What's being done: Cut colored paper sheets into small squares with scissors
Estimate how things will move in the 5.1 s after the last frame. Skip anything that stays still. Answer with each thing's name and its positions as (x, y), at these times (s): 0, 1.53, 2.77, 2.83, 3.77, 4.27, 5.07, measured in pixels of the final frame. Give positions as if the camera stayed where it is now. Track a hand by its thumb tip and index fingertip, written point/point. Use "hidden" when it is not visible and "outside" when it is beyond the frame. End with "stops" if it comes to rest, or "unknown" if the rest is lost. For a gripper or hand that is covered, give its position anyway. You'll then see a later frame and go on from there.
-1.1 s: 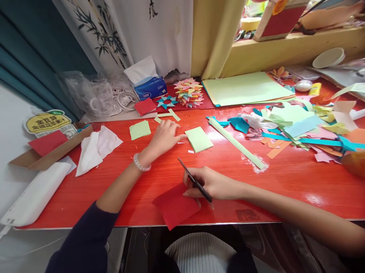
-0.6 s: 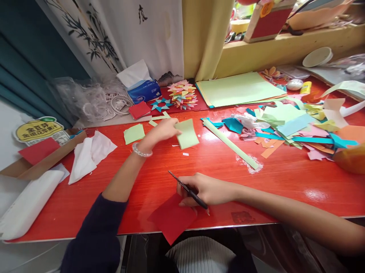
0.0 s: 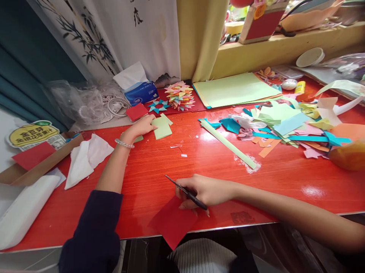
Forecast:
black-handled scissors: (189, 195) (222, 184) (227, 161) (227, 160) (215, 162) (211, 165) (206, 170)
red paper square: (175, 222) (205, 232) (204, 208) (203, 206) (194, 211) (189, 213) (184, 216)
folded green paper offcut: (162, 127) (260, 98) hidden hidden hidden hidden hidden
long green paper strip: (229, 144) (229, 144) (326, 132) (325, 132) (308, 134) stops
teal folded origami piece: (230, 125) (230, 125) (230, 125) (228, 124) (205, 115) (195, 112) hidden
left hand: (158, 127)/(157, 123) (250, 102)/(249, 104) (295, 108)/(306, 106) unknown
right hand: (183, 213)/(185, 201) (213, 227)/(209, 197) (227, 196)/(214, 168) (228, 190)/(214, 163) (220, 198)/(207, 173) (210, 195)/(203, 174) (205, 201)/(197, 178)

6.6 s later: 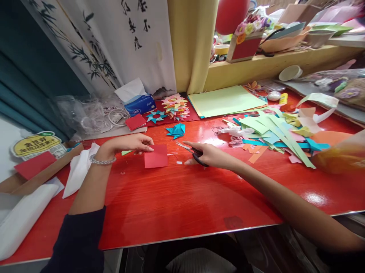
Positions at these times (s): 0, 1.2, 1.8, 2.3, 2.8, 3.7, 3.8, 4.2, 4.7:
red paper square: (156, 156) (159, 169) (168, 175) (182, 180) (162, 153) (154, 136) stops
left hand: (155, 152)/(149, 153) (153, 168)/(149, 162) (162, 176)/(158, 172) (176, 188)/(172, 175) (163, 153)/(157, 149) (148, 127)/(151, 123) (146, 125)/(151, 125) (205, 164)/(206, 145) unknown
right hand: (188, 163)/(183, 144) (200, 156)/(193, 144) (205, 147)/(200, 145) (206, 146)/(199, 144) (204, 147)/(199, 145) (205, 147)/(197, 144) (204, 147)/(196, 145) (212, 114)/(212, 110) (212, 112)/(209, 113)

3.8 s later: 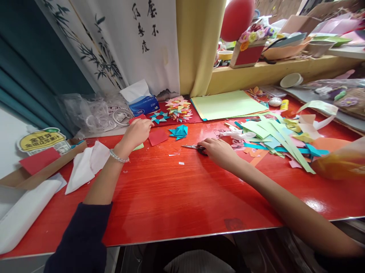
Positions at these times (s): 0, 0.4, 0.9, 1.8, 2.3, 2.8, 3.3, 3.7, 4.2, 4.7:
black-handled scissors: (200, 149) (200, 149) (200, 149) (200, 149) (200, 149) (200, 149) (192, 143) hidden hidden hidden
teal folded origami piece: (182, 131) (182, 131) (182, 131) (182, 131) (182, 131) (182, 131) (182, 131) (182, 131) (176, 128) (175, 115)
teal origami star: (176, 133) (176, 133) (176, 133) (176, 133) (176, 133) (176, 133) (176, 133) (176, 133) (175, 129) (173, 116)
large light green paper sheet: (228, 104) (228, 104) (225, 103) (201, 146) (174, 193) (172, 198) (162, 208) (171, 207) stops
left hand: (150, 125)/(155, 125) (207, 165)/(208, 147) unknown
right hand: (206, 149)/(198, 147) (215, 117)/(215, 113) (215, 115)/(212, 116) unknown

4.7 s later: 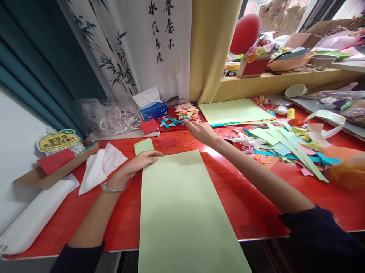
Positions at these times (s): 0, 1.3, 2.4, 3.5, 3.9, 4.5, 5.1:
teal folded origami piece: (186, 121) (176, 128) stops
teal origami star: (184, 121) (172, 125) stops
large light green paper sheet: (184, 209) (184, 209) (193, 199) (191, 191) (192, 180) (188, 175) (189, 174)
left hand: (161, 159)/(164, 156) (162, 159)/(165, 155) (158, 180)/(170, 167) (162, 213)/(171, 219) (191, 170)/(188, 172) (188, 166)/(193, 159) (191, 165)/(194, 161)
right hand: (190, 128)/(184, 122) (172, 145)/(168, 146) (193, 181)/(183, 166) (211, 188)/(197, 163) (211, 178)/(200, 159) (222, 175)/(212, 145) (222, 191)/(209, 154)

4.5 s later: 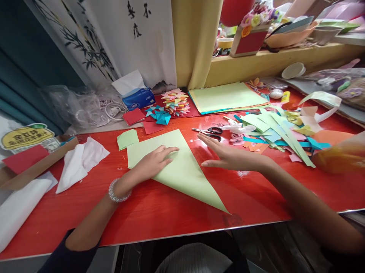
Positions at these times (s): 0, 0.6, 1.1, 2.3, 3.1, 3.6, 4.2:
large light green paper sheet: (174, 167) (175, 166) (173, 159) stops
right hand: (205, 167)/(197, 135) (204, 183)/(193, 144) (190, 222)/(173, 185) (193, 234)/(177, 183) (193, 233)/(177, 185) (192, 239)/(176, 186) unknown

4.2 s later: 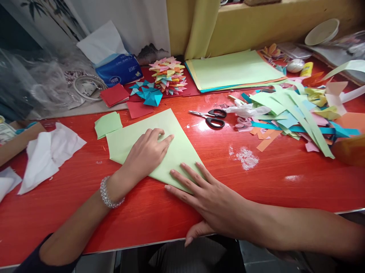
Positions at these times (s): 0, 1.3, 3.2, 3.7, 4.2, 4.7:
black-handled scissors: (210, 118) (210, 118) (210, 118) (207, 122) (205, 125) (206, 112)
large light green paper sheet: (163, 148) (168, 155) (160, 193) (165, 184) (160, 187) (161, 188)
left hand: (167, 145)/(173, 135) (223, 250)/(227, 212) (122, 174)/(139, 163) (154, 172)/(159, 135) (152, 161)/(144, 156) (156, 146)/(151, 143)

